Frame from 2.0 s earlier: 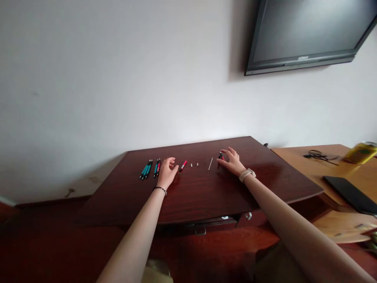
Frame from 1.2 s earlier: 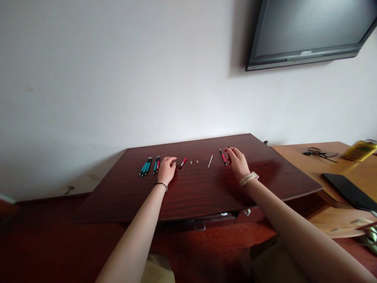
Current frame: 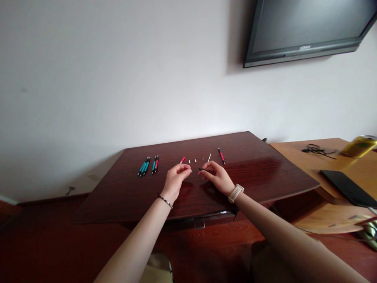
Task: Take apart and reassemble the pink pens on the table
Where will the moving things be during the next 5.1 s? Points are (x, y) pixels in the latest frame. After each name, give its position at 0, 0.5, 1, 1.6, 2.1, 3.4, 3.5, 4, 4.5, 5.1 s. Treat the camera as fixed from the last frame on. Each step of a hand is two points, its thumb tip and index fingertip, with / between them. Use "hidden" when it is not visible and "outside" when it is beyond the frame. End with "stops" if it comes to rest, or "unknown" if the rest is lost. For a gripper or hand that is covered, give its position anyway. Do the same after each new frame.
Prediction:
left hand: (192, 171)/(190, 168) (195, 173)/(193, 172) (194, 172)/(193, 172) (195, 173)/(192, 173) (195, 173)/(193, 172) (195, 169)/(193, 178) (195, 170)/(193, 178) stops

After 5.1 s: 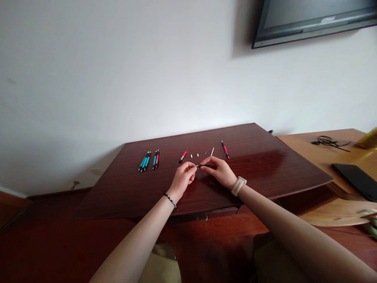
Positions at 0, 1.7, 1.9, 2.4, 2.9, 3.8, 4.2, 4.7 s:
black pen grip section: (200, 166) (201, 168) (200, 169) (199, 170) (214, 156) (219, 151) stops
silver pen tip: (196, 166) (198, 168) hidden hidden hidden hidden (220, 146) (220, 146)
left hand: (198, 167)/(196, 171) (199, 164)/(194, 174) (197, 164)/(193, 174) (197, 166)/(194, 177) (203, 175)/(200, 187) (214, 187)/(208, 194) (211, 188)/(209, 193) (208, 186)/(206, 191)
right hand: (201, 169)/(203, 166) (199, 171)/(202, 169) (198, 171)/(201, 173) (197, 174)/(200, 175) (211, 157)/(213, 158) (220, 155)/(222, 145) (209, 178)/(214, 184) (207, 179)/(210, 184)

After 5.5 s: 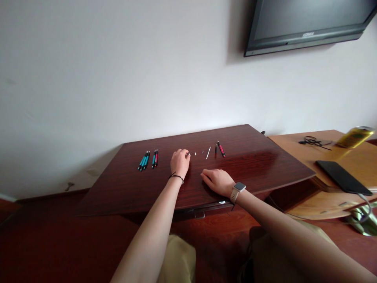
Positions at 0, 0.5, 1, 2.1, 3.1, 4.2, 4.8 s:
pink pen barrel: hidden hidden hidden (181, 156) (185, 163) (195, 165) (192, 166)
small white pen plunger: hidden hidden (195, 156) (201, 167) (203, 163) (202, 161) hidden
left hand: (188, 155)/(189, 154) (189, 154)/(192, 157) (194, 156)/(195, 157) (180, 162)/(176, 158) (177, 166)/(178, 165) (189, 169)/(188, 166) (193, 171)/(195, 169)
right hand: (202, 175)/(206, 181) (201, 176)/(206, 181) (204, 170)/(205, 175) (202, 168)/(203, 168) (205, 163)/(205, 163) (204, 163)/(203, 163) (200, 169)/(192, 160)

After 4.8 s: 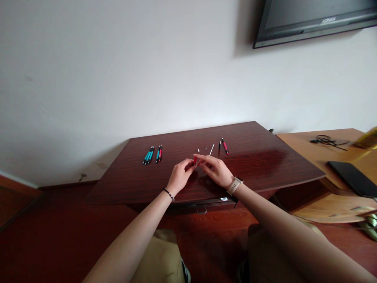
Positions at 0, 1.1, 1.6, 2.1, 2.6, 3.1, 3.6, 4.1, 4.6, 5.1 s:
right hand: (203, 165)/(194, 156) (193, 160)/(193, 152) (194, 160)/(195, 153) (199, 153)/(194, 151) (198, 149)/(196, 147) (196, 150)/(196, 150) (194, 153)/(194, 152) (205, 144)/(203, 142) (211, 154)/(207, 150) (205, 162)/(205, 153)

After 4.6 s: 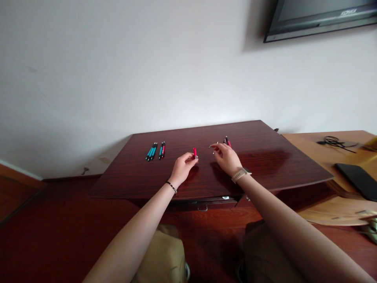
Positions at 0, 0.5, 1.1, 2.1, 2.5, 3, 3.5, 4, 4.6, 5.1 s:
thin white ink refill: (215, 149) (215, 149) (215, 149) (219, 153) (218, 158) (217, 158) (213, 149) (215, 140) (208, 145) (207, 146)
right hand: (215, 152)/(211, 148) (209, 160)/(209, 151) (208, 159)/(210, 153) (218, 160)/(219, 159) (225, 162)/(224, 159) (222, 164)/(221, 161) (212, 156)/(213, 157) (210, 144)/(209, 145) (205, 149)/(205, 138) (205, 148)/(203, 149)

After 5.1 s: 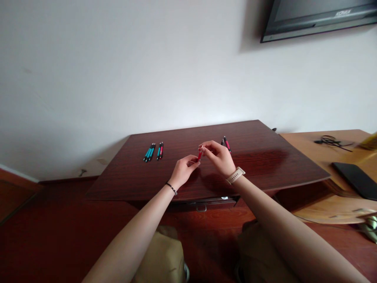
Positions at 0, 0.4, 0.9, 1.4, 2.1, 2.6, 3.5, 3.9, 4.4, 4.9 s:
pink pen barrel: (200, 156) (200, 156) (200, 156) (201, 155) (207, 157) (208, 157) (207, 158) (208, 156) (205, 154) (196, 156)
thin white ink refill: (202, 148) (203, 148) (203, 147) (206, 145) (212, 145) (212, 146) (211, 146) (212, 147) (211, 143) (198, 150)
left hand: (200, 163)/(200, 162) (200, 164)/(201, 162) (201, 164)/(201, 162) (200, 163)/(201, 162) (205, 170)/(209, 161) (203, 170)/(209, 161) (204, 171)/(210, 162) (204, 170)/(209, 161) (203, 165)/(204, 163) (197, 157)/(198, 158)
right hand: (202, 148)/(201, 149) (203, 148)/(201, 150) (204, 147)/(202, 150) (207, 145)/(205, 150) (211, 144)/(210, 148) (210, 145)/(210, 149) (209, 146)/(209, 149) (210, 146)/(210, 149) (209, 145)/(208, 148) (197, 155)/(194, 156)

